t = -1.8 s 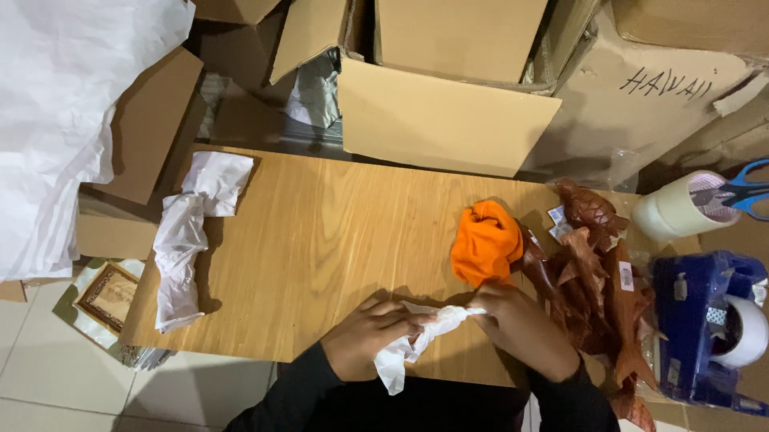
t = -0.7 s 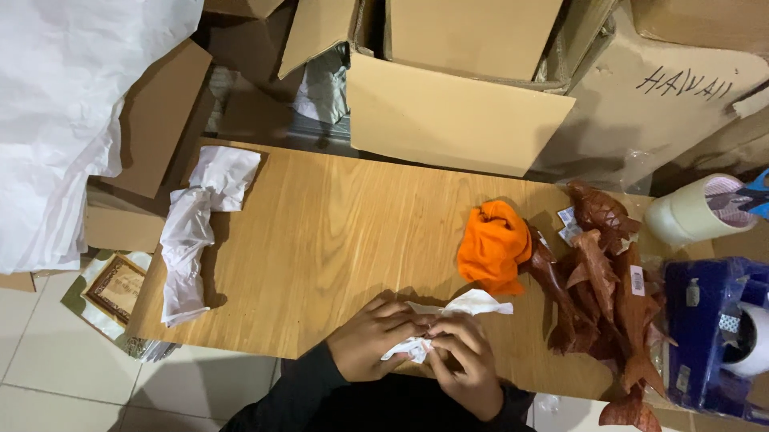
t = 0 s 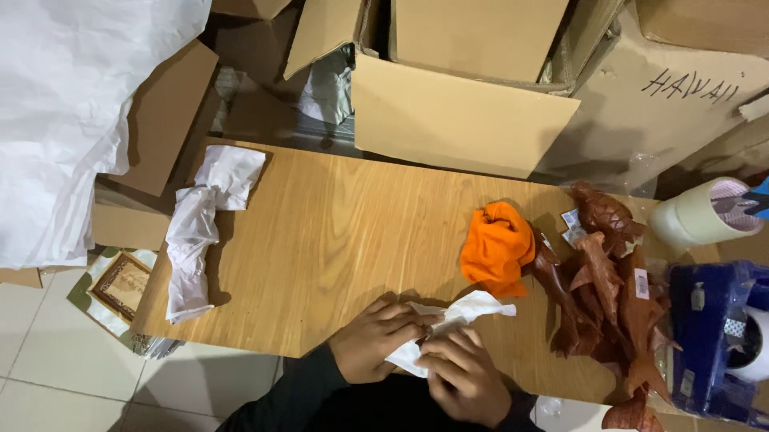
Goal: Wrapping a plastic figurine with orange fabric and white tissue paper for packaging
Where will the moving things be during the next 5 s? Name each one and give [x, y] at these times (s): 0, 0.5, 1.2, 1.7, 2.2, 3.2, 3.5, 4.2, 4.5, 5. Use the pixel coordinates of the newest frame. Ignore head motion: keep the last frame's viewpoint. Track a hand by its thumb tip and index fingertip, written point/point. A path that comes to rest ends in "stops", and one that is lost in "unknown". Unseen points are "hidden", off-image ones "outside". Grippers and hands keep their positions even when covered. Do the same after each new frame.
left hand: [404, 356]/[424, 337] [397, 355]/[430, 335] [403, 362]/[419, 337] [419, 346]/[439, 323] [423, 348]/[435, 324] [423, 347]/[437, 319] [423, 347]/[437, 314] [423, 343]/[436, 315] [422, 342]/[436, 324] [420, 342]/[423, 324]
right hand: [428, 368]/[420, 364] [421, 356]/[421, 351] [428, 353]/[421, 331] [429, 348]/[430, 341] [432, 343]/[433, 343] [426, 346]/[427, 330] [417, 348]/[427, 332] [428, 337]/[425, 333] [428, 338]/[427, 337] [427, 335]/[423, 328]

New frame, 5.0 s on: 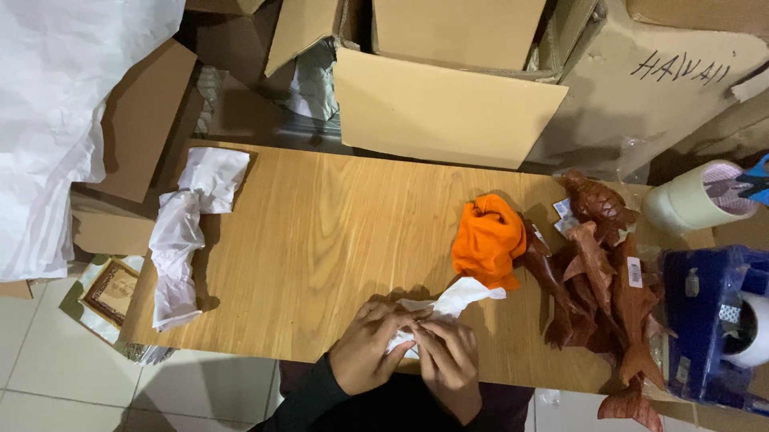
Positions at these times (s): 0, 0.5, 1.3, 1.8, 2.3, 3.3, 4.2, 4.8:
figurine wrapped in white tissue paper: [437, 312] [438, 313] [436, 318] [414, 333] [419, 325] [445, 315] stops
left hand: [411, 341]/[414, 323] [413, 342]/[428, 317] [411, 345]/[418, 335] [395, 361]/[397, 350] [397, 348]/[405, 340] [422, 333]/[427, 329] [421, 330]/[429, 326] [421, 328]/[428, 321]
right hand: [418, 335]/[414, 328] [416, 345]/[415, 340] [632, 402]/[643, 410] [722, 321]/[710, 318] [710, 306]/[709, 310] outside outside outside

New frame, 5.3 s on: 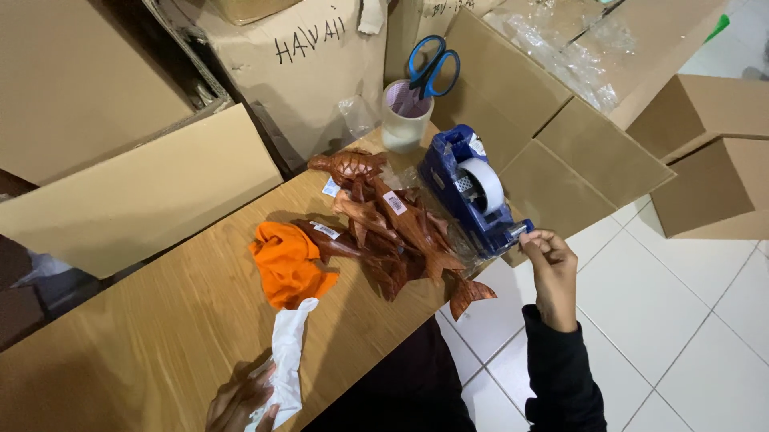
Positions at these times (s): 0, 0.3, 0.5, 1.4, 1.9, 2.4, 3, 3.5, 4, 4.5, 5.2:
strip of clear tape: [520, 234] [521, 237] [522, 237] [522, 232] [524, 234] [524, 242] [528, 252] [524, 244] stops
left hand: [275, 400]/[271, 388] [274, 400]/[272, 388] [275, 401]/[275, 387] [276, 401]/[272, 389] [275, 398]/[271, 386] [277, 402]/[272, 383] [278, 403]/[272, 372] [281, 403]/[273, 381] [277, 399]/[273, 385] [275, 401]/[273, 370] [273, 403]/[273, 369]
right hand: [525, 235]/[526, 239] [525, 237]/[521, 243] [530, 236]/[525, 241] [526, 235]/[524, 244] [527, 233]/[532, 241] [532, 247]/[523, 241] [530, 253]/[532, 276] [533, 235]/[517, 250] [529, 233]/[518, 244] stops

